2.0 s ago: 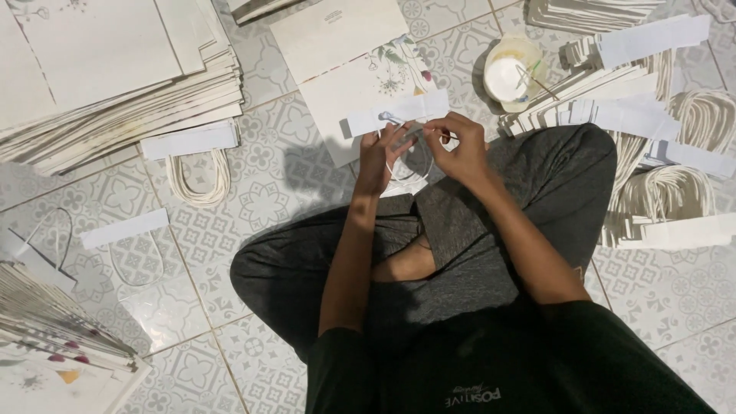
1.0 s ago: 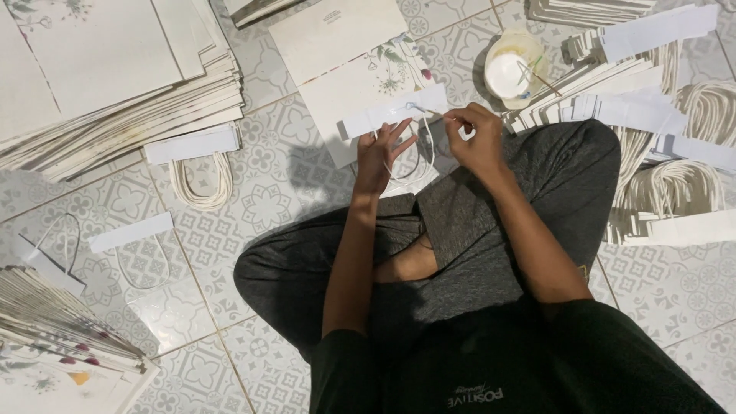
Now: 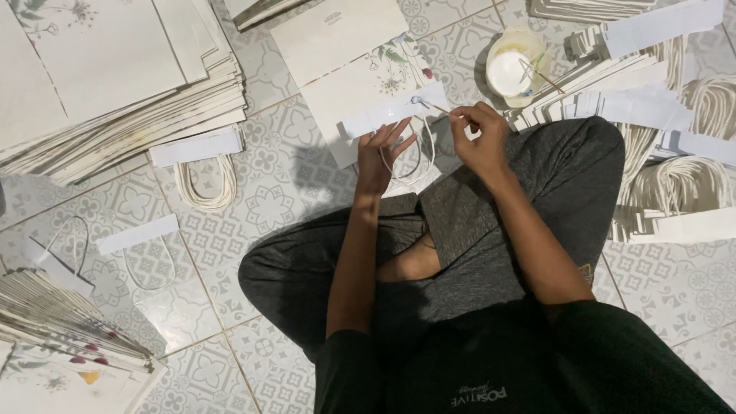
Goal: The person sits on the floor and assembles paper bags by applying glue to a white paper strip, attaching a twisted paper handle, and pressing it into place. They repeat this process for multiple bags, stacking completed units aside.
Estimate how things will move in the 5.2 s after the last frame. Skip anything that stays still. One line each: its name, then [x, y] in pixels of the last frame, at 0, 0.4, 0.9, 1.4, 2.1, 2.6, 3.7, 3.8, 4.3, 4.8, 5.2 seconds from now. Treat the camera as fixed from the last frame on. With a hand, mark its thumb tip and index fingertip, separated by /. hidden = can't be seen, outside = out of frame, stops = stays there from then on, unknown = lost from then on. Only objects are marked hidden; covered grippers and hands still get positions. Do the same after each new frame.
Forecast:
thin glue applicator stick: [443, 110] [422, 125] [415, 129] [421, 123] [407, 128] [432, 116] [452, 107] [449, 108] [453, 106] [447, 108] [435, 121]
left hand: [386, 124]/[385, 130] [390, 126]/[391, 124] [397, 130]/[399, 117] [396, 128]/[407, 127] [398, 128]/[413, 129] [387, 126]/[399, 133] [382, 126]/[390, 141] [381, 125]/[387, 143] [380, 125]/[385, 137] [380, 125]/[381, 144] [386, 127]/[393, 142]
right hand: [455, 116]/[452, 117] [433, 128]/[430, 129] [422, 132]/[418, 131] [432, 126]/[431, 127] [419, 132]/[415, 131] [444, 121]/[441, 122] [465, 116]/[461, 115] [462, 116]/[459, 115] [465, 114]/[460, 112] [458, 118]/[453, 116] [442, 126]/[437, 124]

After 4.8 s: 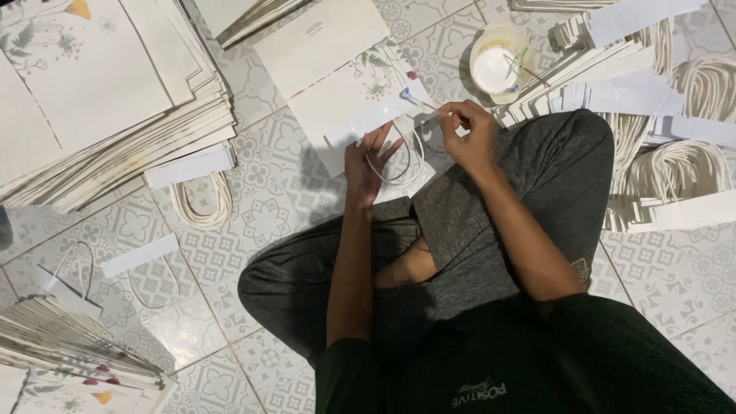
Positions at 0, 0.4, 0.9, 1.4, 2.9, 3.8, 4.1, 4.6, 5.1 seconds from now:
floral paper bag: [343, 91] [343, 91] [343, 91] [343, 91] [343, 91] [343, 91] [324, 84] [257, 131] [321, 113]
twisted paper handle with white strip: [382, 124] [384, 126] [389, 126] [396, 127] [384, 123] [399, 143] [406, 130] [442, 104] [460, 96]
thin glue applicator stick: [434, 108] [422, 122] [404, 129] [390, 135] [489, 99] stops
left hand: [368, 130]/[371, 148] [374, 132]/[382, 146] [379, 133]/[391, 136] [389, 136]/[400, 148] [367, 131]/[372, 143] [349, 158]/[319, 158] [326, 154]/[324, 162] [295, 164]/[298, 164] [398, 139]/[397, 130]
right hand: [445, 117]/[440, 115] [430, 127]/[425, 125] [418, 130]/[413, 131] [401, 140]/[399, 139] [424, 127]/[415, 134] [392, 181]/[389, 177] [397, 168]/[393, 163] [426, 142]/[423, 138] [442, 132]/[439, 130]

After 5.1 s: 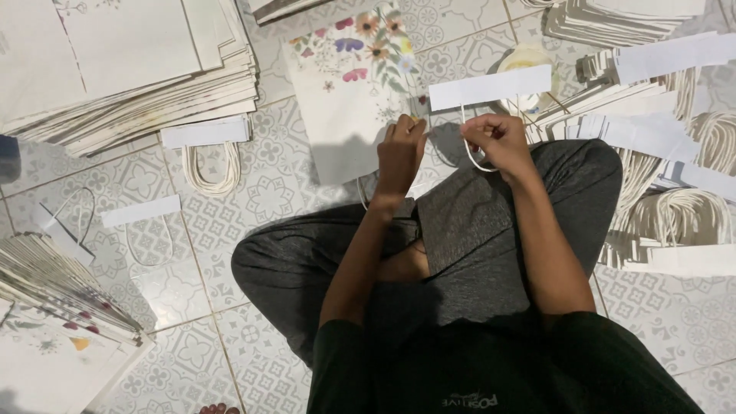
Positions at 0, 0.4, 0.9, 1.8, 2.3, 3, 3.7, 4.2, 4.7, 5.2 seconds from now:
floral paper bag: [351, 94] [359, 85] [355, 81] [367, 48] [364, 48] [367, 47] [367, 50] stops
twisted paper handle with white strip: [491, 100] [482, 98] [468, 100] [479, 118] [400, 160] [395, 118] [400, 123] stops
left hand: [422, 133]/[422, 124] [356, 170]/[352, 135] [352, 174]/[352, 143] [353, 117]/[352, 115] [353, 111]/[353, 109] [359, 113]/[355, 116] [364, 119]/[364, 119] [362, 119]/[364, 118] [365, 122]/[366, 123] [368, 128]/[368, 134]
right hand: [467, 133]/[464, 130] [459, 133]/[456, 130] [451, 135]/[447, 130] [470, 153]/[468, 148] [406, 192]/[405, 188] [390, 145]/[392, 151] [434, 137]/[439, 134] [432, 139]/[434, 139] stops

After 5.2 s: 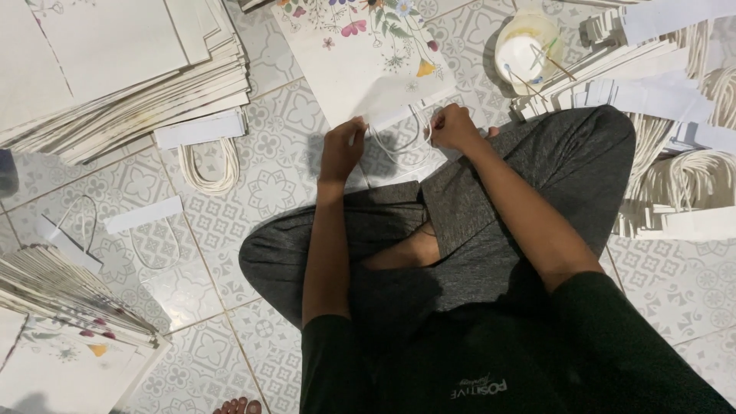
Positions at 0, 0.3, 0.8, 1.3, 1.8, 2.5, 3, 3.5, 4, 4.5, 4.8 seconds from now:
floral paper bag: [363, 44] [363, 45] [363, 46] [364, 47] [361, 48] [357, 44] [359, 47] [360, 43] [362, 49] [364, 66] [363, 57]
twisted paper handle with white strip: [399, 121] [399, 123] [400, 129] [401, 134] [398, 134] [401, 133] [400, 135] [401, 136] [402, 136] [414, 150] [427, 152]
left hand: [365, 124]/[366, 130] [365, 124]/[366, 132] [369, 130]/[368, 138] [373, 139]/[371, 135] [369, 137]/[367, 129] [365, 141]/[369, 126] [366, 138]/[368, 125] [372, 138]/[368, 120] [377, 141]/[368, 123] [387, 162]/[386, 150] [370, 140]/[362, 127]
right hand: [427, 134]/[432, 134] [429, 135]/[431, 133] [426, 133]/[432, 132] [429, 135]/[432, 130] [428, 136]/[430, 130] [380, 140]/[374, 117] [411, 117]/[410, 93] [376, 138]/[365, 118] [430, 98]/[435, 84] [435, 86]/[444, 77] [442, 68]/[442, 55]

